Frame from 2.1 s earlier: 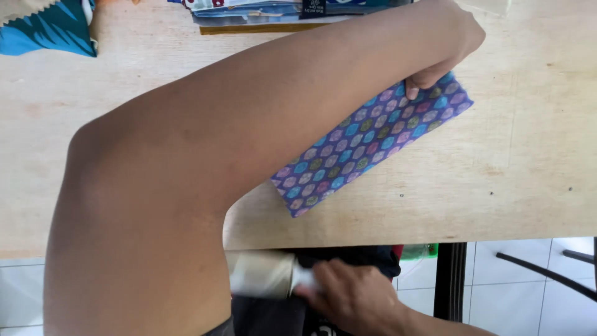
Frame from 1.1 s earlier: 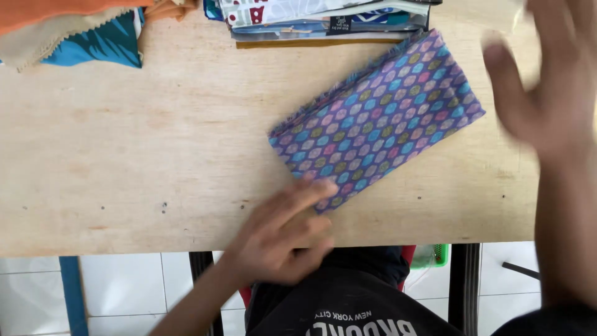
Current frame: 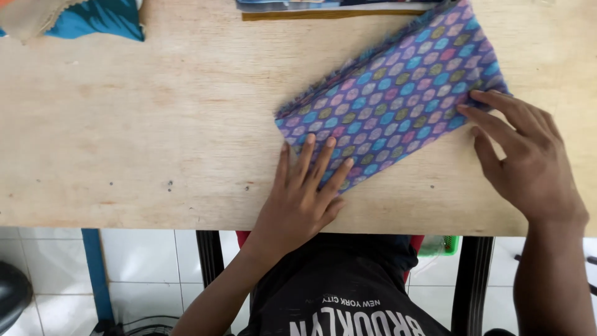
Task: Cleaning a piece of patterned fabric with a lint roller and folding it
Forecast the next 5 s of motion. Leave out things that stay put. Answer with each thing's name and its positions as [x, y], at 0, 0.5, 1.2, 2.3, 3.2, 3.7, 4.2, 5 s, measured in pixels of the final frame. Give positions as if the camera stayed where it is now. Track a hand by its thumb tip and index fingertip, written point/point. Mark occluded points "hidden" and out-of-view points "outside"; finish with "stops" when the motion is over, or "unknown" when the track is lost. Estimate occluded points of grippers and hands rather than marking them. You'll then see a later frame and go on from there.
purple patterned fabric: [394, 98] [393, 98] [401, 154] [383, 115] stops
lint roller with white handle: hidden hidden hidden hidden hidden [327, 132] [334, 119] [353, 118]
left hand: [347, 198]/[351, 160] [337, 181]/[340, 160] [272, 65]/[288, 52] [304, 56]/[309, 29] [295, 99]/[308, 56] [295, 120]/[307, 42] [297, 119]/[306, 42] [300, 118]/[311, 42]
right hand: [475, 133]/[463, 108] [454, 132]/[468, 93] [500, 108]/[495, 102] [456, 84]/[469, 66] unknown

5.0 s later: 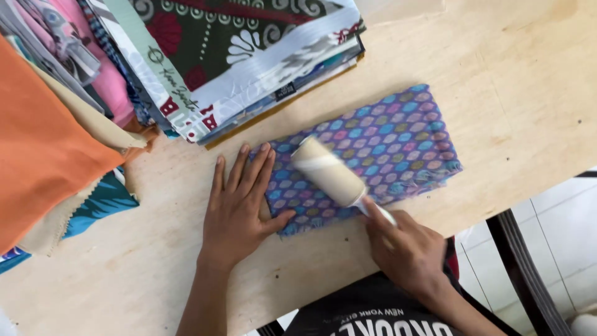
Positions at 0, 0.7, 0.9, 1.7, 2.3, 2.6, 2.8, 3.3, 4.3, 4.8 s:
lint roller with white handle: [337, 179] [447, 119] [337, 183] [401, 164] [502, 111] [340, 205] [340, 198] [221, 213] [325, 196] [262, 204]
left hand: [296, 211]/[274, 152] [298, 212]/[275, 152] [298, 211]/[276, 152] [299, 210]/[276, 152] [306, 220]/[287, 176] [381, 253]/[380, 229] [363, 242]/[352, 223] [253, 248]/[241, 262] [320, 238]/[306, 249] [275, 248]/[258, 256]
right hand: [384, 211]/[384, 207] [448, 175]/[462, 155] [386, 216]/[386, 198] [420, 209]/[426, 197] [475, 199]/[502, 164] [373, 271]/[397, 213] [431, 191]/[409, 161] [402, 133]/[375, 123] [401, 136]/[380, 122] [403, 137]/[383, 123]

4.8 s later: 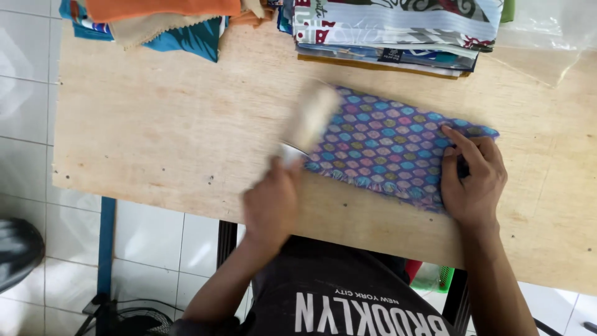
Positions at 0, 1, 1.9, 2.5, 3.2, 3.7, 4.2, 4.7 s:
lint roller with white handle: [306, 128] [368, 144] [355, 147] [310, 122] [328, 140] [368, 155] [408, 113] [370, 118]
left hand: [292, 166]/[271, 166] [340, 179]/[320, 176] [329, 181]/[314, 181] [294, 158]/[281, 162] [306, 177]/[291, 172] [348, 201]/[354, 195] [337, 193]/[340, 159] [331, 182]/[337, 152]
right hand: [453, 149]/[448, 127] [455, 151]/[449, 131] [461, 152]/[458, 132] [463, 154]/[459, 134] [460, 151]/[455, 134] [402, 209]/[388, 177] [423, 144]/[438, 119] [396, 128]/[400, 111]

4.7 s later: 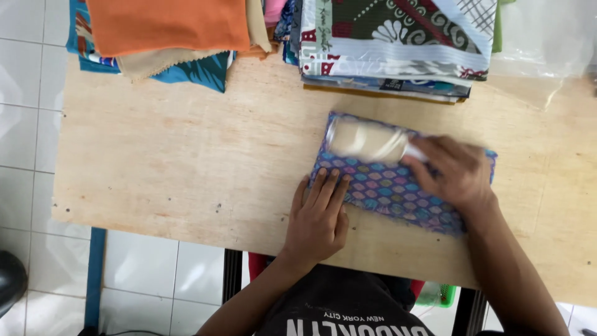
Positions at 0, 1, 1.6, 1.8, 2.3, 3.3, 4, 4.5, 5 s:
lint roller with white handle: [379, 145] [432, 142] [508, 176] [378, 174] [450, 188] [519, 190] [463, 185] [477, 181] [497, 180]
left hand: [343, 208]/[347, 178] [342, 168]/[350, 138] [367, 165]/[372, 111] [367, 168]/[368, 110] [367, 178]/[376, 115] [366, 176]/[380, 117] [367, 176]/[381, 118] [367, 183]/[381, 117] [365, 183]/[380, 118]
right hand: [404, 154]/[407, 138] [455, 177]/[452, 174] [471, 224]/[498, 223] [396, 219]/[412, 210] [461, 225]/[480, 224] [497, 242]/[520, 241] [473, 235]/[495, 228] [479, 232]/[500, 226] [491, 236]/[512, 231]

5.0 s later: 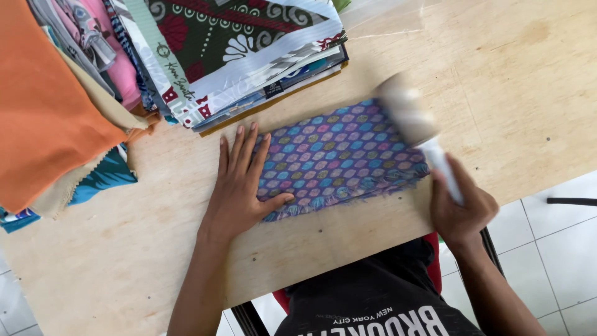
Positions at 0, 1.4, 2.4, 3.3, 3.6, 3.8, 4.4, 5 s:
lint roller with white handle: [413, 120] [381, 182] [347, 220] [313, 148] [332, 208] [312, 164] [330, 180] [319, 176]
left hand: [294, 196]/[269, 135] [269, 184]/[260, 150] [271, 149]/[260, 144] [265, 147]/[256, 143] stops
right hand: [437, 174]/[451, 160] [453, 178]/[440, 173] [372, 194]/[386, 176] [366, 152]/[385, 163] [378, 174]/[385, 173] [370, 162]/[386, 169] [383, 158]/[384, 165] [371, 163]/[387, 175]

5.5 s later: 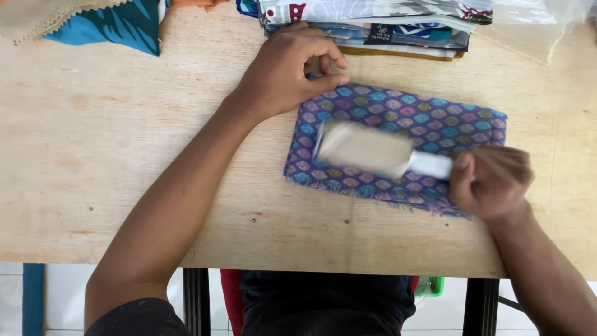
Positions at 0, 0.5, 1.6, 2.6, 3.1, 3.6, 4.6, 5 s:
lint roller with white handle: [379, 154] [373, 171] [389, 168] [372, 172] [386, 168] [372, 197] [375, 138] [377, 136]
right hand: [467, 157]/[464, 183] [462, 164]/[459, 189] [483, 146]/[470, 174] [461, 157]/[447, 172] [477, 157]/[451, 171] [471, 164]/[448, 180] [458, 151]/[452, 173] [468, 159]/[449, 170]

